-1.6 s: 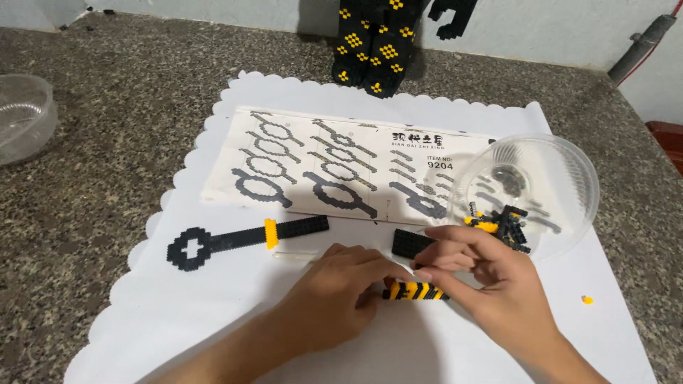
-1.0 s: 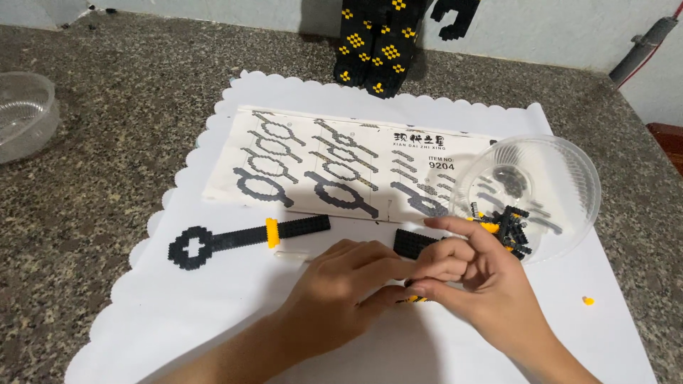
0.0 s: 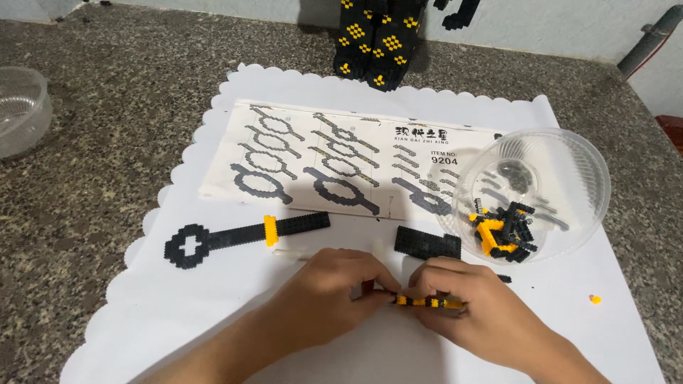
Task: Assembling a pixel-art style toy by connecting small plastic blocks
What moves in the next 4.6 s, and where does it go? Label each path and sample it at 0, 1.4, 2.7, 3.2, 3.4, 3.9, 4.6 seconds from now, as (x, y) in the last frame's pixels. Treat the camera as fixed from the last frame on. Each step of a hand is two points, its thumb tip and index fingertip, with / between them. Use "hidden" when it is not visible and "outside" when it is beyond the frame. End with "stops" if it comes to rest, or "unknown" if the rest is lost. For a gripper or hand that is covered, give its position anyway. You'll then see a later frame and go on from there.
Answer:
left hand: (389, 296)/(391, 292) (390, 305)/(391, 306) (387, 299)/(387, 305) (361, 304)/(389, 309) (374, 312)/(393, 308) (393, 299)/(390, 301) (374, 299)/(391, 304)

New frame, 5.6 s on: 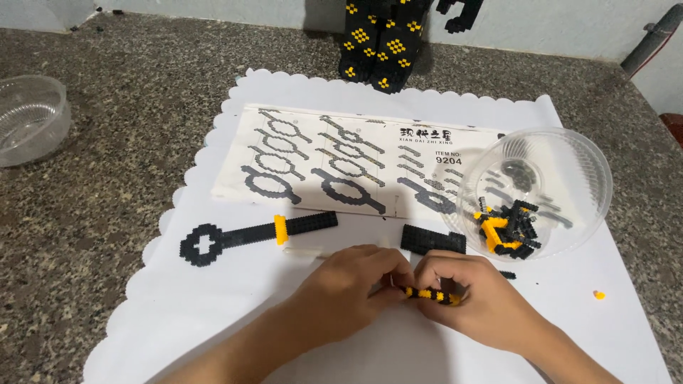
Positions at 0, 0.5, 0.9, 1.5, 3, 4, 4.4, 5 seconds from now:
black and yellow lettered block panel: (431, 294) (430, 294) (432, 286) (433, 284) (433, 284) (433, 269) (431, 280) (433, 276)
small white plastic hammer: (311, 253) (367, 262) (383, 257) (398, 273) (397, 273) (294, 270) stops
left hand: (398, 294)/(402, 286) (370, 271)/(373, 261) (385, 257)/(384, 265) (393, 277)/(381, 283) (392, 278)/(386, 284) (403, 271)/(400, 262) (397, 272)/(414, 257) (405, 271)/(424, 248)
right hand: (418, 303)/(437, 302) (410, 301)/(405, 282) (414, 293)/(415, 276) (415, 287)/(417, 268) (413, 292)/(414, 265) (417, 297)/(416, 248) (420, 293)/(411, 263) (422, 289)/(424, 267)

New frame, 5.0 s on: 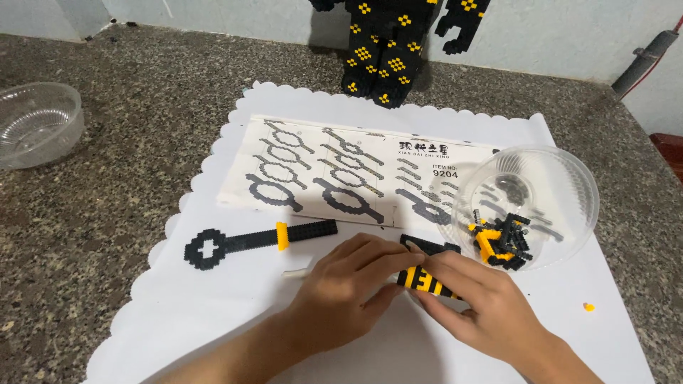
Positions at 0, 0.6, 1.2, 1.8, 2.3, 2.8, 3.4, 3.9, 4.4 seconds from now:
black and yellow lettered block panel: (428, 283) (431, 274) (429, 274) (430, 272) (429, 274) (429, 274) (426, 272) stops
left hand: (402, 277)/(420, 256) (395, 274)/(405, 256) (395, 277)/(403, 256) (393, 276)/(394, 265) (393, 285)/(394, 269) (396, 288)/(392, 268) (389, 280)/(408, 254) (382, 273)/(398, 250) (383, 280)/(396, 258)
right hand: (418, 295)/(419, 274) (421, 290)/(425, 245) (422, 292)/(423, 246) (422, 290)/(424, 248) (423, 288)/(420, 251) (422, 290)/(420, 251) (421, 294)/(428, 241) (422, 288)/(427, 234) (422, 290)/(423, 248)

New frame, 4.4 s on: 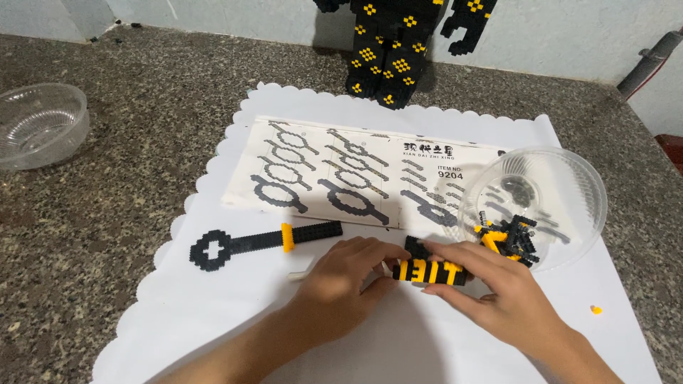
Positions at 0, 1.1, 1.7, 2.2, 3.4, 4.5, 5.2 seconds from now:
black and yellow lettered block panel: (430, 272) (432, 284) (432, 284) (433, 284) (436, 292) stops
left hand: (389, 282)/(403, 260) (397, 288)/(410, 269) (398, 291)/(410, 268) (395, 289)/(403, 272) (407, 293)/(402, 287) (408, 293)/(401, 287) (424, 283)/(412, 268)
right hand: (430, 293)/(430, 250) (447, 275)/(429, 272) (447, 275)/(429, 273) (447, 275)/(430, 273) (525, 231)/(516, 222) (482, 253)/(477, 229) (435, 277)/(433, 247)

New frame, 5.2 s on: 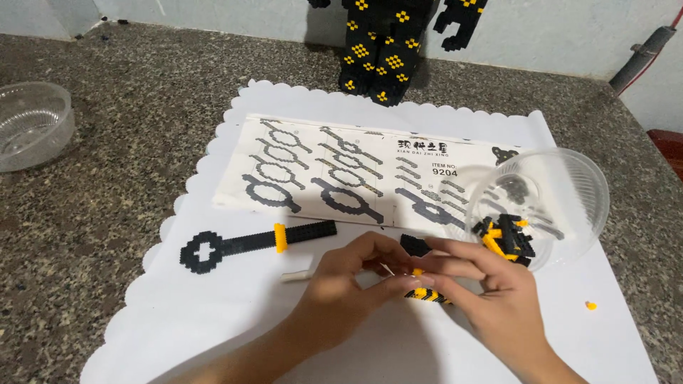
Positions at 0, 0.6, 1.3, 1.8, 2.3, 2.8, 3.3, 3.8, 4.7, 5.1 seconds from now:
small white plastic hammer: (301, 275) (301, 275) (301, 275) (301, 275) (301, 275) (301, 275) (379, 267) (408, 275) (390, 259) (350, 259)
tiny yellow brick: (417, 272) (400, 265) (405, 290) (407, 293) (412, 292) hidden hidden hidden hidden hidden
left hand: (417, 282)/(405, 266) (401, 270)/(400, 256) (398, 287)/(397, 293) (389, 289)/(394, 294) (373, 291)/(394, 301) (395, 290)/(398, 296) (375, 268)/(373, 266) (395, 282)/(397, 287) (381, 263)/(384, 264) (383, 282)/(394, 266)
right hand: (429, 275)/(427, 245) (417, 296)/(418, 245) (420, 298)/(417, 299) (420, 299)/(415, 302) (421, 297)/(421, 305) (419, 297)/(420, 300) (410, 298)/(404, 282) (412, 295)/(415, 274) (417, 300)/(413, 274) (429, 284)/(414, 258)

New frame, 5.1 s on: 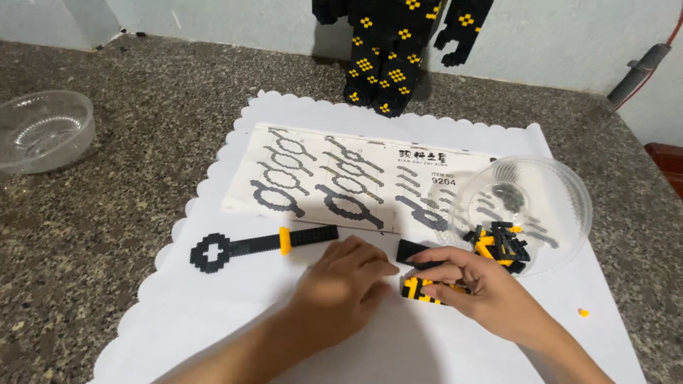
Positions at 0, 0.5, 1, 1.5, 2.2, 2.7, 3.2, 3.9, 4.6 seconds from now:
small white plastic hammer: (350, 263) (310, 263) stops
tiny black brick: hidden hidden hidden hidden hidden hidden hidden (444, 265) (408, 258)
left hand: (383, 285)/(393, 269) (409, 312)/(407, 282) (404, 306)/(400, 290) (407, 307)/(399, 290) (411, 306)/(399, 290) (406, 308)/(399, 289) (409, 306)/(399, 290) (420, 291)/(423, 263) (398, 258)/(404, 253)
right hand: (427, 288)/(413, 262) (427, 288)/(412, 255) (446, 282)/(434, 252) (516, 228)/(508, 213) (502, 247)/(486, 213) (504, 242)/(496, 210) (506, 239)/(498, 216) (456, 274)/(454, 245) (435, 282)/(425, 249)

